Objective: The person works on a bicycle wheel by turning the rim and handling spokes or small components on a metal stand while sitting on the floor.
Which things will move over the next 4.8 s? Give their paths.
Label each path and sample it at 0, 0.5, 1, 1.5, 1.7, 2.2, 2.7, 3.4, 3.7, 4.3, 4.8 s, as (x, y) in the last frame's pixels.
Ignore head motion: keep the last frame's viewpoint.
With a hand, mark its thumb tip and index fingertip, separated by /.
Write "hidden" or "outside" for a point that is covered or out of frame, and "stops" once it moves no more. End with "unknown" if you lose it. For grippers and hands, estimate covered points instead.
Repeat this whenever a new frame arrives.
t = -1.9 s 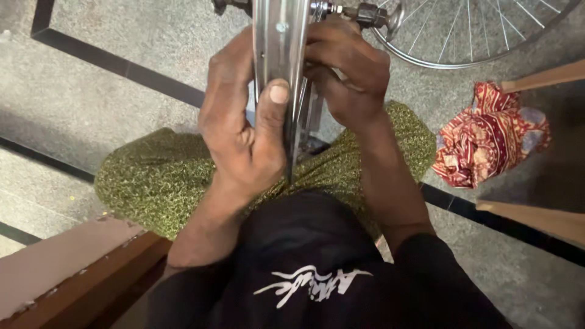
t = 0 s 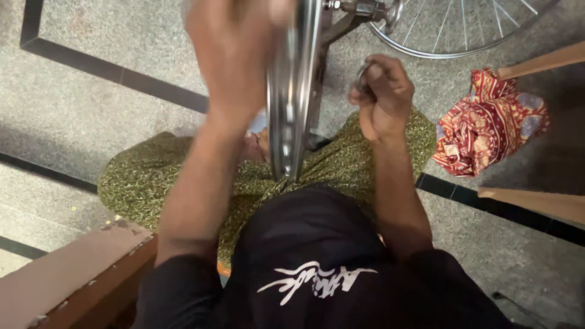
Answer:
chrome spoked bicycle wheel: (294, 73) (290, 80) (288, 83) (289, 83) (288, 83) (290, 84) (287, 85) (289, 82) (292, 83) (291, 86) (284, 80)
small round metal spoke key: (364, 76) (316, 122) (319, 112) (319, 111) (319, 111) (319, 112) (319, 112) (320, 112) (321, 112) (321, 111) hidden
left hand: (264, 37)/(263, 18) (259, 139)/(264, 145) (276, 151)/(278, 143) (284, 156)/(282, 152) (284, 168)/(282, 146) (284, 170)/(283, 152) (288, 170)/(286, 159) (293, 170)/(278, 147) (289, 168)/(275, 162) (289, 174)/(287, 165) (290, 168)/(288, 152)
right hand: (366, 70)/(366, 62) (313, 120)/(314, 116) (310, 114)/(311, 112) (311, 115)/(310, 113) (310, 115)/(310, 114) (311, 116)/(310, 113) (309, 116)/(310, 114) (309, 115)/(311, 113) (310, 115)/(311, 113) (315, 110)/(316, 105) (309, 125)/(315, 123)

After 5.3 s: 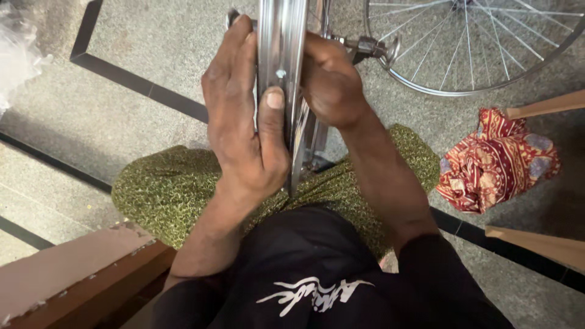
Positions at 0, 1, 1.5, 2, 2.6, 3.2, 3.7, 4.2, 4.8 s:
chrome spoked bicycle wheel: (282, 64) (290, 45) (290, 46) (278, 36) (286, 36) (280, 11) (287, 15) (287, 32) (285, 38)
left hand: (269, 96)/(251, 46) (264, 98)/(245, 44) (267, 112)/(243, 62) (259, 132)/(254, 99) (243, 95)/(241, 52) (237, 69)/(236, 23) (250, 90)/(231, 43) (239, 106)/(222, 62) (224, 102)/(234, 60)
right hand: (289, 66)/(271, 59) (272, 66)/(272, 39) (269, 82)/(282, 58) (324, 54)/(328, 46) (288, 81)/(265, 43) (261, 42)/(283, 23) (269, 52)/(266, 30) (285, 18)/outside (293, 82)/(291, 67)

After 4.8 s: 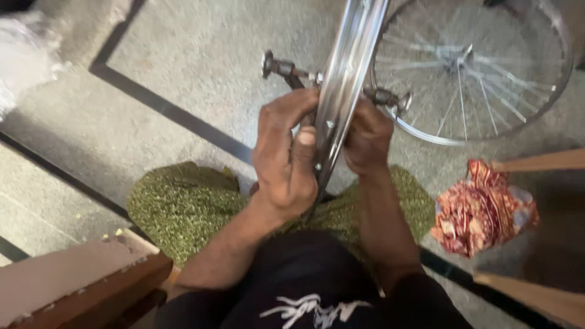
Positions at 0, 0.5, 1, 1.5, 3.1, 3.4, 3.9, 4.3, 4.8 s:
chrome spoked bicycle wheel: (345, 84) (347, 83) (337, 101) (326, 123) (318, 140) (313, 140) hidden hidden hidden
small round metal spoke key: hidden hidden hidden hidden (332, 166) (349, 186) (337, 188) stops
left hand: (304, 129)/(313, 97) (302, 127)/(309, 92) (297, 192)/(303, 197) (303, 196)/(306, 189) (304, 95)/(299, 92) (296, 141)/(297, 141) unknown
right hand: (334, 118)/(333, 105) (321, 105)/(341, 104) (316, 219)/(314, 208) (305, 217)/(305, 212) (331, 170)/(334, 158) (351, 188)/(351, 179) (338, 189)/(337, 181) stops

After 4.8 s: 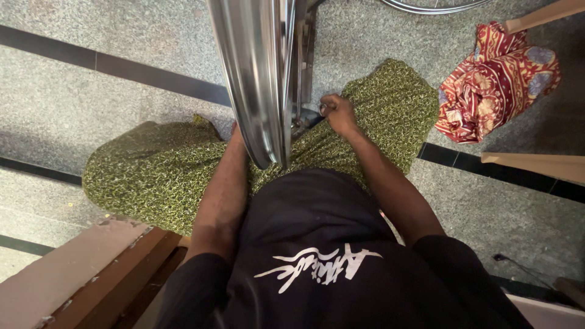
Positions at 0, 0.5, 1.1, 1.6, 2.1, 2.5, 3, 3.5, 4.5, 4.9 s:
chrome spoked bicycle wheel: hidden hidden hidden hidden hidden hidden (257, 76) (255, 75) (260, 65) (263, 59)
small round metal spoke key: (324, 108) (324, 108) (326, 112) (318, 120) (308, 130) (297, 142) (294, 142) (307, 132) (333, 113) hidden
right hand: (323, 110)/(321, 102) (324, 111)/(321, 102) (324, 113)/(322, 103) (311, 140)/(306, 136) (304, 164)/(300, 158) (285, 173)/(293, 153) (290, 160)/(290, 150) (284, 181)/(290, 165) (336, 117)/(337, 110) (288, 115)/(291, 110)

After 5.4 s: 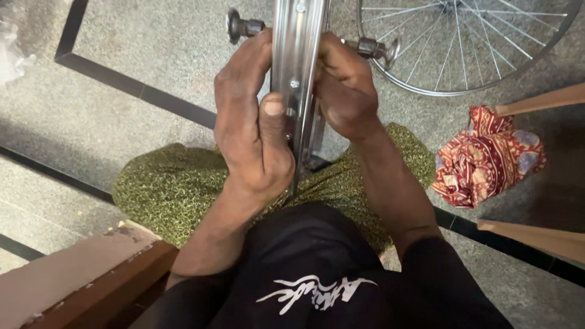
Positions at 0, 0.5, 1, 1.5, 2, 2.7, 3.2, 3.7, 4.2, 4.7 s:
chrome spoked bicycle wheel: (297, 69) (303, 51) (302, 46) (299, 59) (298, 63) (302, 49) (305, 55) (306, 44) (303, 25) (306, 28)
left hand: (269, 105)/(268, 52) (267, 86)/(270, 39) (281, 102)/(280, 57) (268, 108)/(277, 69) (288, 110)/(277, 73) (284, 110)/(276, 78) (285, 150)/(283, 125) (284, 164)/(281, 148) (287, 165)/(289, 157) (287, 170)/(281, 158)
right hand: (314, 72)/(298, 61) (313, 80)/(307, 65) (293, 122)/(300, 82) (295, 97)/(310, 83) (312, 93)/(296, 87) (296, 104)/(309, 96) (319, 31)/(313, 35) (305, 71)/(292, 45) (310, 53)/(306, 58) (299, 86)/(283, 59)

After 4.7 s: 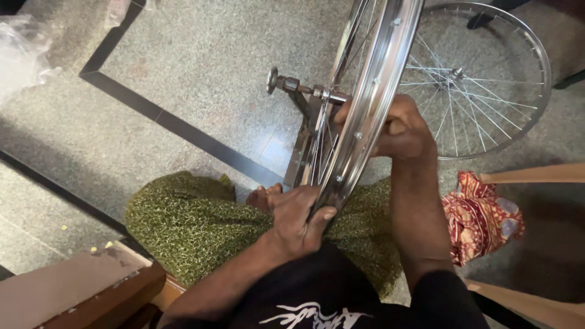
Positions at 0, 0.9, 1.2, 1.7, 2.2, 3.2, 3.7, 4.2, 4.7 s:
chrome spoked bicycle wheel: (367, 99) (362, 110) (364, 111) (370, 109) (363, 111) (360, 110) (357, 128) (331, 147) (319, 157)
small round metal spoke key: hidden hidden hidden hidden hidden hidden hidden (373, 179) (332, 191)
left hand: (333, 209)/(325, 197) (335, 190)/(327, 171) (342, 182)/(334, 156) (346, 181)/(335, 152) (343, 176)/(332, 153) (338, 186)/(325, 160) (344, 148)/(326, 129) unknown
right hand: (356, 141)/(344, 118) (359, 133)/(362, 124) (357, 126)/(349, 120) (351, 132)/(364, 133) (361, 132)/(364, 125) (353, 145)/(360, 131) (338, 177)/(338, 153) (377, 177)/(374, 169) (327, 191)/(327, 188)

